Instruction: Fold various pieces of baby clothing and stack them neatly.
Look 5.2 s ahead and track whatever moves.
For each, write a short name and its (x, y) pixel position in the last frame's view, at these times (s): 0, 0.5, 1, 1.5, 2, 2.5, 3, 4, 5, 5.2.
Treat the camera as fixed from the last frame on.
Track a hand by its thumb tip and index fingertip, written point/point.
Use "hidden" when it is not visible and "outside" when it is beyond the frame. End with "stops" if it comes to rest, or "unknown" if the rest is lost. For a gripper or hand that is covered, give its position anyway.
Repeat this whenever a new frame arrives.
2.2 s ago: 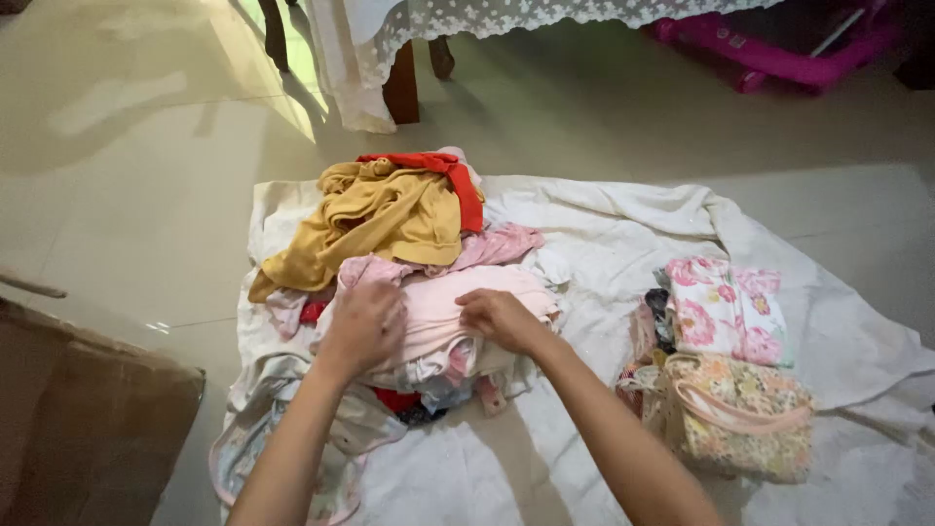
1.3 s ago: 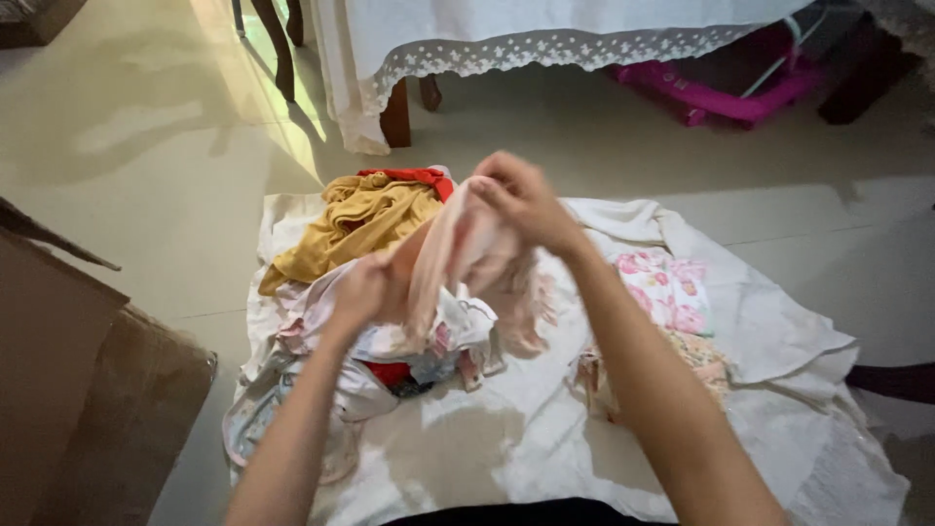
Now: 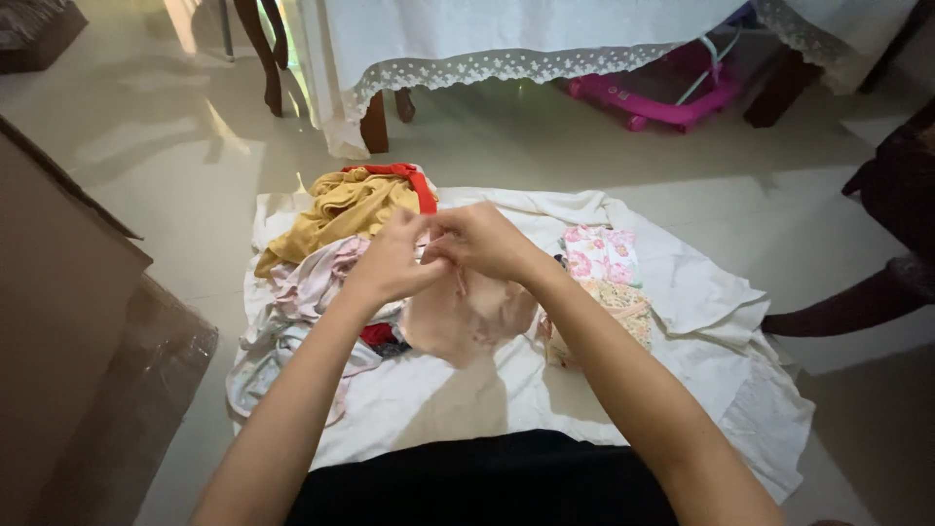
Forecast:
pale pink baby romper: (465, 310) (489, 315) (461, 283) (454, 311) (478, 284) (446, 326) (447, 319) (431, 292) (431, 308) (418, 297)
left hand: (440, 256)/(431, 215) (456, 259)/(450, 244) (387, 229)/(401, 232) (459, 244)/(440, 239) (453, 261)/(456, 240) (434, 255)/(432, 258) (391, 271)/(390, 269) (375, 277)/(365, 262) (366, 366)/(373, 355) (366, 364)/(368, 357)
right hand: (437, 250)/(434, 242) (482, 268)/(487, 256) (562, 265)/(555, 261) (452, 279)/(442, 267) (453, 311)/(444, 299) (456, 299)/(449, 285) (475, 274)/(465, 268) (455, 295)/(466, 272) (481, 299)/(476, 292) (505, 325)/(466, 327)

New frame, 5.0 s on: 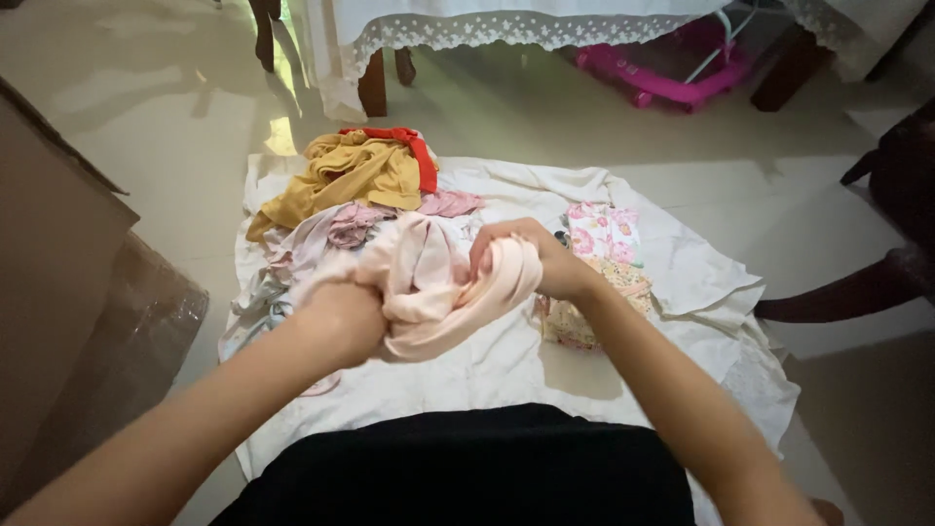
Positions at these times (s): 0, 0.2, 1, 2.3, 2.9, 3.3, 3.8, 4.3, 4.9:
pale pink baby romper: (431, 285) (417, 272) (448, 297) (396, 235) (408, 235) (414, 264) (404, 300) (409, 276) (411, 220)
left hand: (359, 343)/(366, 330) (360, 341)/(361, 332) (336, 248)/(339, 254) (111, 72)/(149, 108) (250, 212)/(235, 194) (306, 123)/(265, 103) (358, 426)/(349, 417) (342, 313)/(350, 316) (324, 185)/(311, 166)
right hand: (487, 279)/(481, 271) (510, 307)/(468, 307) (529, 295)/(553, 268) (606, 130)/(595, 143) (599, 196)/(608, 192) (542, 133)/(540, 132) (435, 402)/(448, 395) (463, 319)/(451, 319) (504, 181)/(514, 160)

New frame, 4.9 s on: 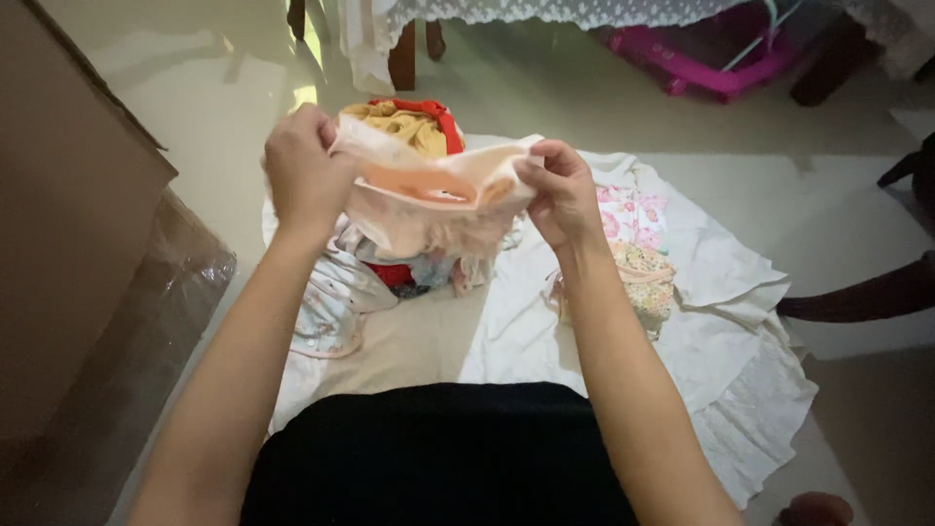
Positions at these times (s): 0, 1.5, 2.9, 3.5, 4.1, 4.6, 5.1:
pale pink baby romper: (434, 197) (472, 185) (537, 189) (576, 225) (454, 372) (450, 365) (434, 356)
left hand: (350, 157)/(339, 137) (394, 85)/(389, 70) (516, 2)/outside (469, 67)/(475, 57) (326, 392)/(323, 391) (349, 413)/(346, 403) (340, 398)/(345, 396)
right hand: (529, 164)/(541, 143) (574, 117)/(567, 94) (710, 74)/(708, 35) (706, 147)/(729, 79) (413, 471)/(397, 460) (378, 446)/(379, 440) (382, 427)/(377, 422)

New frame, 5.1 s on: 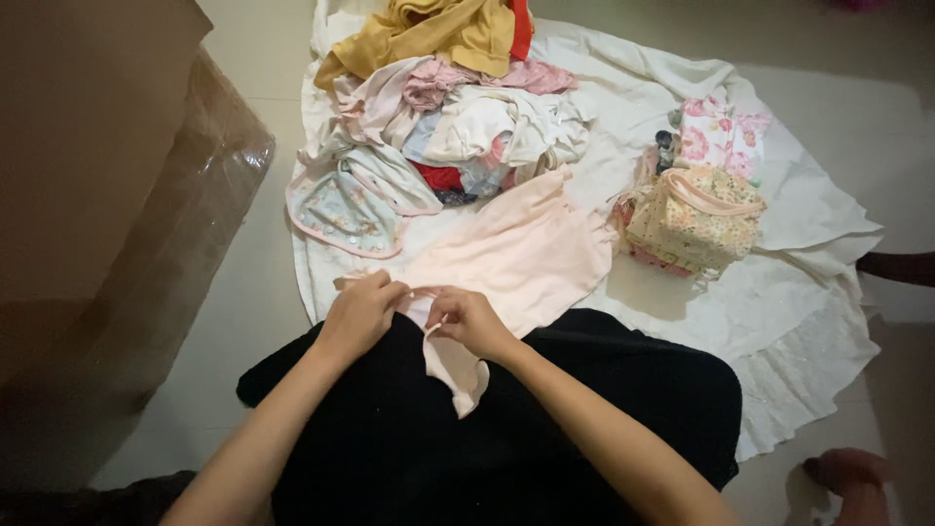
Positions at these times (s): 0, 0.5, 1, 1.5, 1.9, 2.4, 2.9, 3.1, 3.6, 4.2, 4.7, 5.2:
left hand: (399, 301)/(403, 298) (394, 301)/(392, 300) (398, 313)/(402, 312) (400, 311)/(413, 315) (411, 311)/(419, 312) (413, 309)/(416, 305) (388, 319)/(394, 311) (389, 313)/(395, 302) (416, 318)/(410, 307) stops
right hand: (438, 333)/(433, 327) (430, 317)/(424, 313) (418, 314)/(417, 309) (418, 312)/(418, 308) (423, 311)/(422, 305) (429, 309)/(426, 302) (438, 313)/(431, 304) (423, 323)/(426, 313) (428, 328)/(434, 320) (429, 317)/(434, 314) (428, 319)/(431, 318) (429, 320)/(430, 322)

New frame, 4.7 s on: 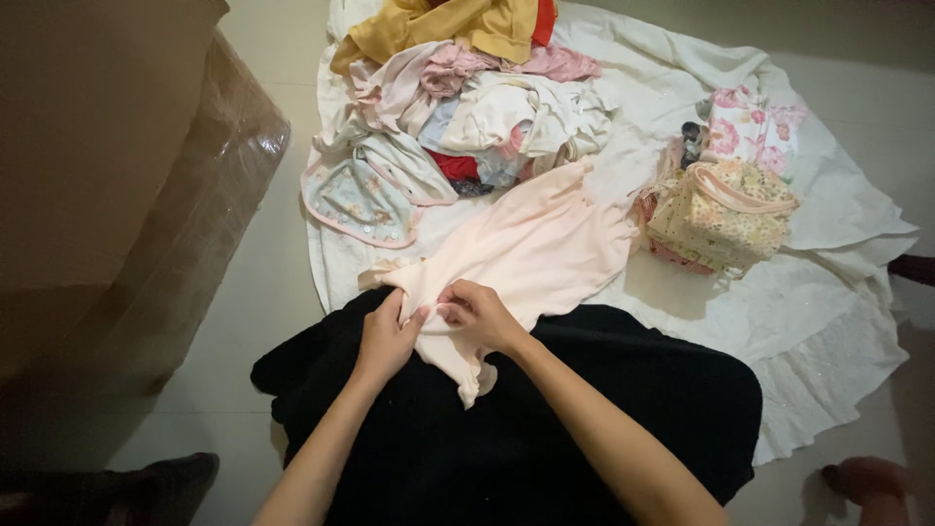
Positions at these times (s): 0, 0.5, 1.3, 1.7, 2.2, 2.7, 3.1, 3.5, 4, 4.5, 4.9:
pale pink baby romper: (511, 259) (510, 261) (508, 260) (510, 259) (549, 224) (634, 181) (652, 123) (645, 124) (657, 110) (681, 87) (730, 78)
left hand: (426, 308)/(415, 294) (425, 311)/(414, 293) (419, 304)/(386, 285) (388, 302)/(392, 274) (478, 146)/(453, 137) (543, 92)/(603, 43) outside outside outside outside outside
right hand: (439, 308)/(442, 307) (440, 310)/(441, 311) (444, 320)/(448, 309) (451, 327)/(453, 325) (608, 216)/(595, 198) (722, 146)/(762, 118) (835, 32)/outside (836, 6)/outside outside outside outside

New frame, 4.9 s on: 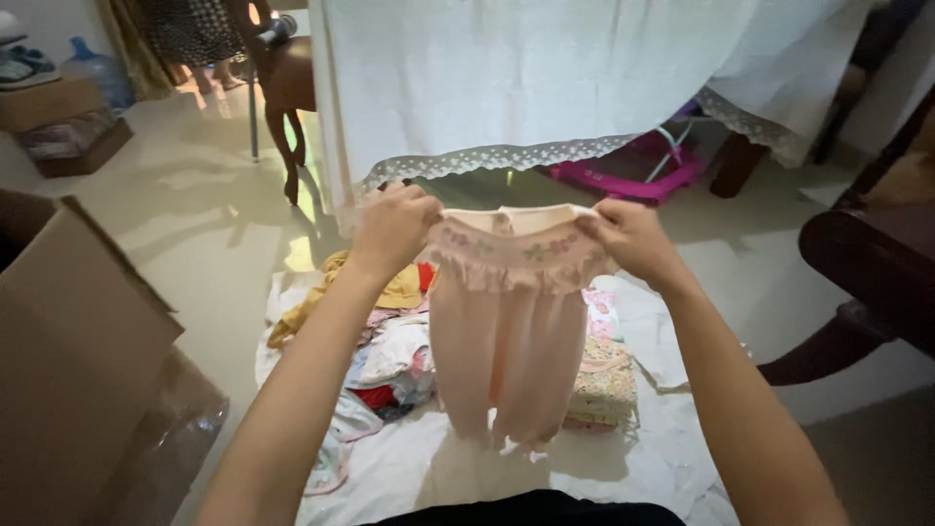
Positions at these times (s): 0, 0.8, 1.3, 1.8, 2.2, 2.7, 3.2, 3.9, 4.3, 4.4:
pale pink baby romper: (507, 321) (459, 438) (424, 461) (432, 461) (432, 447) (430, 453) (415, 458) (415, 468) (397, 457) (395, 457)
left hand: (441, 217)/(438, 214) (382, 358)/(378, 358) outside/(361, 506) (336, 516)/(340, 495) (320, 478)/(318, 469) (336, 418)/(325, 408) (318, 451)/(331, 442) (474, 489)/(463, 449) (439, 432)/(457, 440) (435, 440)/(449, 446)
right hand: (578, 223)/(583, 233) (374, 467)/(378, 455) (479, 525)/(481, 512) (557, 512)/(549, 508) (548, 458)/(550, 456) (507, 407)/(510, 404) (532, 477)/(515, 450) (533, 460)/(545, 462) (457, 461)/(463, 451) (447, 472)/(449, 461)

